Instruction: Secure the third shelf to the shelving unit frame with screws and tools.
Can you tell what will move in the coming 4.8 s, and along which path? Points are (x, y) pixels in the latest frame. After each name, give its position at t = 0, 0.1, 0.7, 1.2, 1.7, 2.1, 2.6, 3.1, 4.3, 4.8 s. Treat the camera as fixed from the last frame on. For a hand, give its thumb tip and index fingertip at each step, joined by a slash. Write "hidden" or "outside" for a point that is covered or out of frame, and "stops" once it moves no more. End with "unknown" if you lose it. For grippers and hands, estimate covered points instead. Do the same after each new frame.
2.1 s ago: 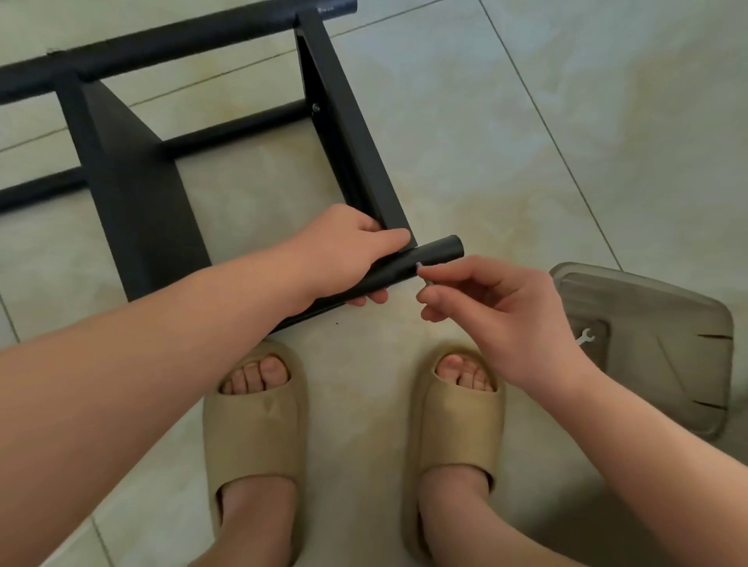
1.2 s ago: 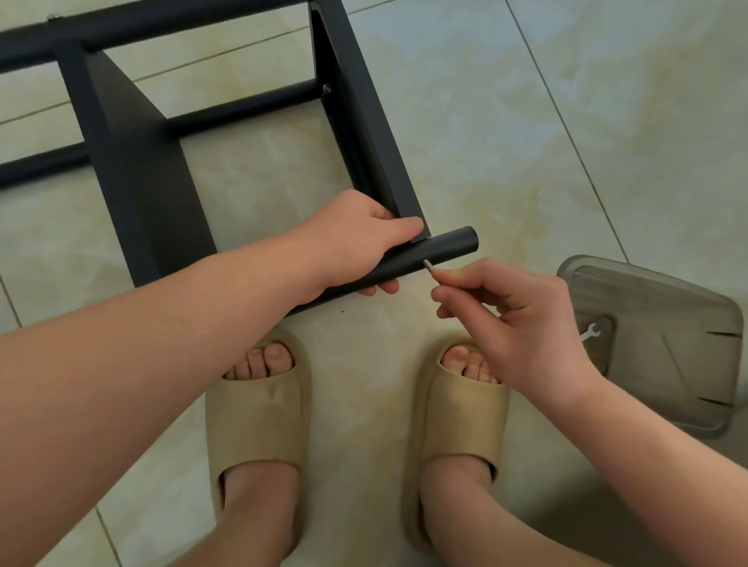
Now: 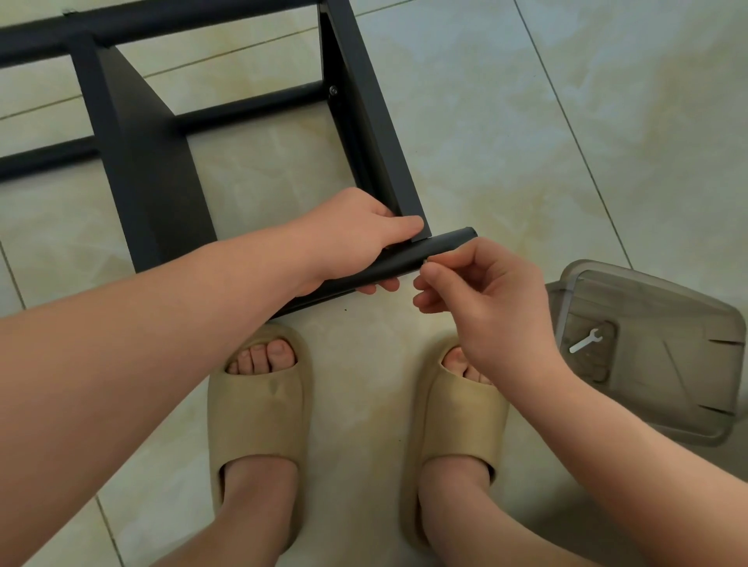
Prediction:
silver screw: (424, 264) (422, 268) (424, 272) (425, 263) (427, 254) (425, 257) (425, 253) (417, 256) (448, 247) (431, 270)
left hand: (423, 219)/(414, 254) (422, 220)/(415, 255) (398, 277)/(413, 256) (402, 273)/(410, 249) (401, 273)/(411, 249) (408, 226)/(404, 249) (418, 205)/(406, 245) (417, 204)/(404, 247) (423, 207)/(402, 248) (419, 214)/(407, 249)
right hand: (428, 270)/(432, 278) (424, 273)/(426, 277) (436, 278)/(429, 275) (428, 270)/(433, 270) (433, 267)/(434, 263) (433, 267)/(433, 267) (431, 260)/(430, 262) (423, 263)/(426, 266) (444, 266)/(450, 265) (442, 293)/(440, 286)

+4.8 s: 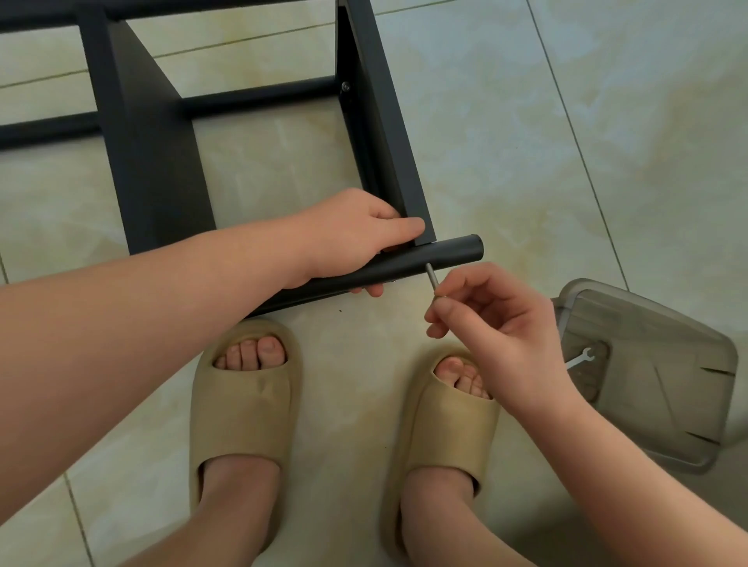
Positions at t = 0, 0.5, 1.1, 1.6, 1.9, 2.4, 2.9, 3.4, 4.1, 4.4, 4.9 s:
black metal shelving unit: (152, 143) (152, 142) (151, 140) (151, 140) (151, 139) (150, 139) (148, 140) (149, 140) (140, 134) stops
silver screw: (432, 278) (432, 271) (429, 266) (430, 265) (427, 262) (429, 263) (429, 260) (427, 255) (421, 263) stops
left hand: (424, 220)/(409, 255) (424, 217)/(411, 253) (421, 213)/(410, 250) (422, 213)/(409, 249) (421, 210)/(408, 246) (421, 211)/(406, 247) (421, 209)/(406, 245) (421, 210)/(408, 247) (412, 210)/(395, 247) (408, 220)/(391, 253) (406, 222)/(391, 254)
right hand: (442, 302)/(441, 296) (437, 281)/(437, 276) (436, 275)/(437, 274) (434, 274)/(435, 274) (438, 271)/(433, 271) (438, 274)/(438, 273) (438, 266)/(428, 257) (434, 263)/(436, 263) (423, 258)/(426, 233) (422, 268)/(426, 241) (421, 274)/(417, 263)

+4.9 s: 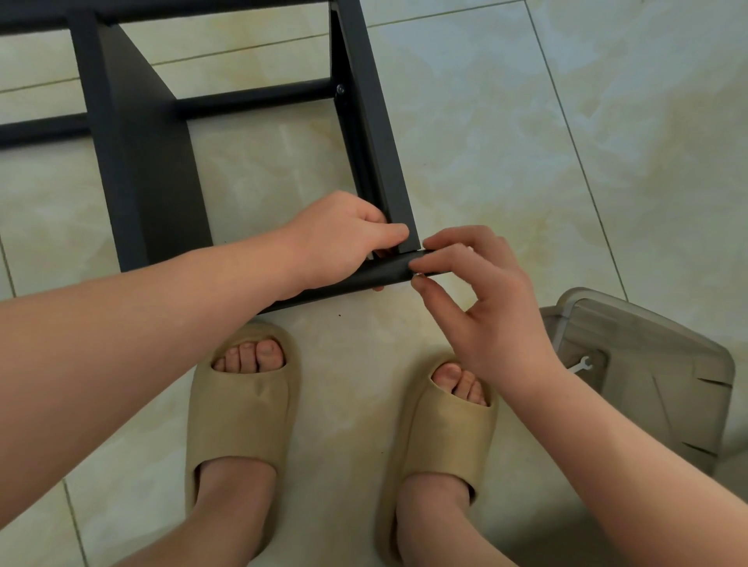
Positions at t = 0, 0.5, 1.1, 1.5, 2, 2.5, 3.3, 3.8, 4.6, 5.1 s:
silver screw: (417, 275) (416, 273) (415, 271) hidden hidden hidden hidden hidden hidden (412, 303)
left hand: (406, 229)/(391, 260) (404, 232)/(389, 257) (404, 229)/(393, 263) (404, 228)/(393, 261) (403, 237)/(389, 264) (408, 234)/(393, 269) (406, 240)/(389, 269) (406, 247)/(392, 275) (404, 257)/(394, 281) (405, 260)/(397, 281)
right hand: (420, 281)/(416, 270) (421, 273)/(425, 277) (411, 272)/(428, 278) (396, 277)/(427, 251) (389, 288)/(432, 262) (391, 286)/(434, 260) (397, 287)/(433, 261) (404, 287)/(431, 270) (401, 294)/(437, 277) (414, 305)/(426, 272)

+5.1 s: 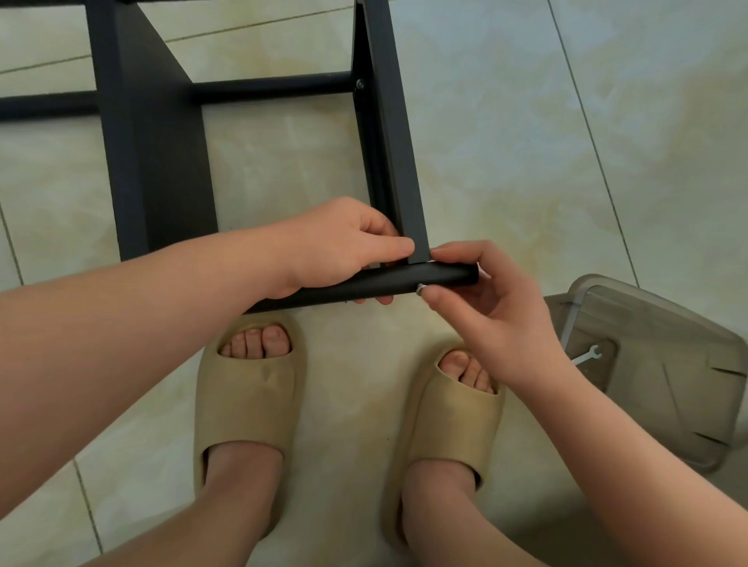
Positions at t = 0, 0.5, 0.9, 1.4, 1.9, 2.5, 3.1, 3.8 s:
right hand: (423, 290)/(435, 256) (430, 283)/(427, 281) (421, 287)/(421, 291) (422, 282)/(426, 288) (421, 282)/(439, 290) (405, 284)/(440, 286) (413, 293)/(423, 284) (416, 284)/(429, 291)

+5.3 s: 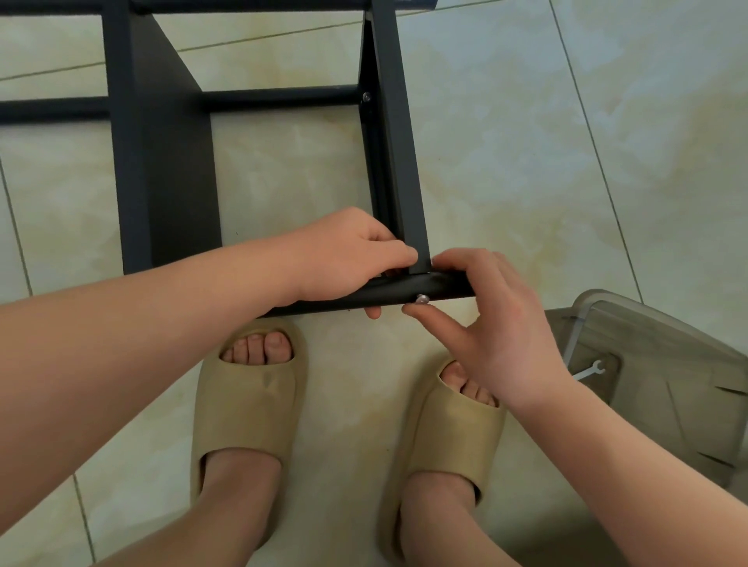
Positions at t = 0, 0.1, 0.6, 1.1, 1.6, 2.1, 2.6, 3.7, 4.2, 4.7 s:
black metal shelving unit: (161, 143) (160, 141) (168, 141) (171, 137) (172, 137) (174, 135) (173, 136) (170, 137) (170, 138) (188, 134)
left hand: (415, 249)/(403, 284) (417, 250)/(404, 282) (420, 251)/(404, 285) (423, 253)/(407, 283) (424, 251)/(409, 285) (435, 237)/(394, 274) (430, 241)/(411, 280) (428, 245)/(417, 276) (429, 246)/(413, 275) (441, 246)/(417, 278)
right hand: (410, 300)/(435, 268) (402, 307)/(427, 271) (405, 308)/(440, 276) (405, 307)/(446, 279) (409, 306)/(442, 271) (414, 296)/(451, 278) (420, 300)/(442, 282) (418, 305)/(439, 282) (419, 304)/(440, 287) (439, 301)/(461, 287)

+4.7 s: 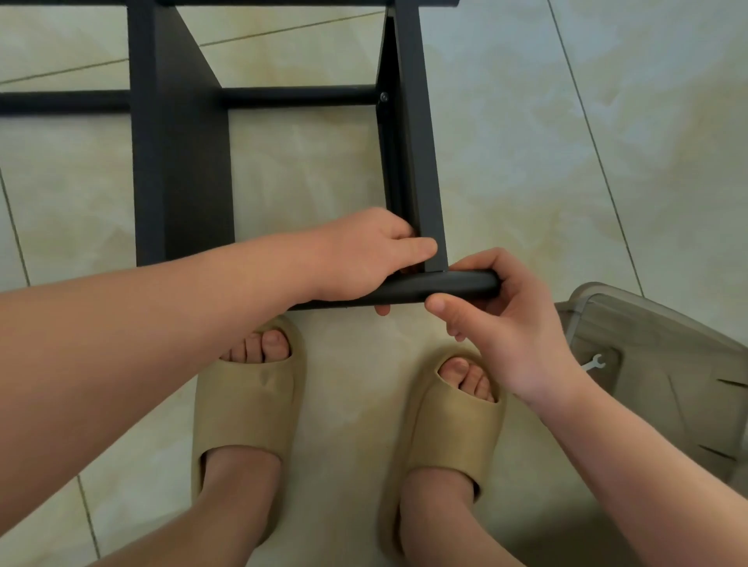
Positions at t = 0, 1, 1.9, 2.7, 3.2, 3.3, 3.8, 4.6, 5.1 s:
black metal shelving unit: (180, 133) (186, 135) (192, 139) (207, 167) stops
left hand: (434, 240)/(412, 274) (436, 251)/(418, 282) (443, 249)/(409, 273) (501, 210)/(480, 173) (547, 410)/(574, 377) (550, 404)/(573, 376) (554, 396)/(569, 374) (474, 194)/(508, 233) (372, 202)/(406, 197)
right hand: (431, 296)/(455, 281) (421, 316)/(450, 293) (426, 301)/(462, 299) (563, 324)/(559, 299) (577, 385)/(566, 364) (558, 385)/(544, 360) (517, 362)/(515, 356) (523, 246)/(523, 238) (430, 307)/(425, 191)

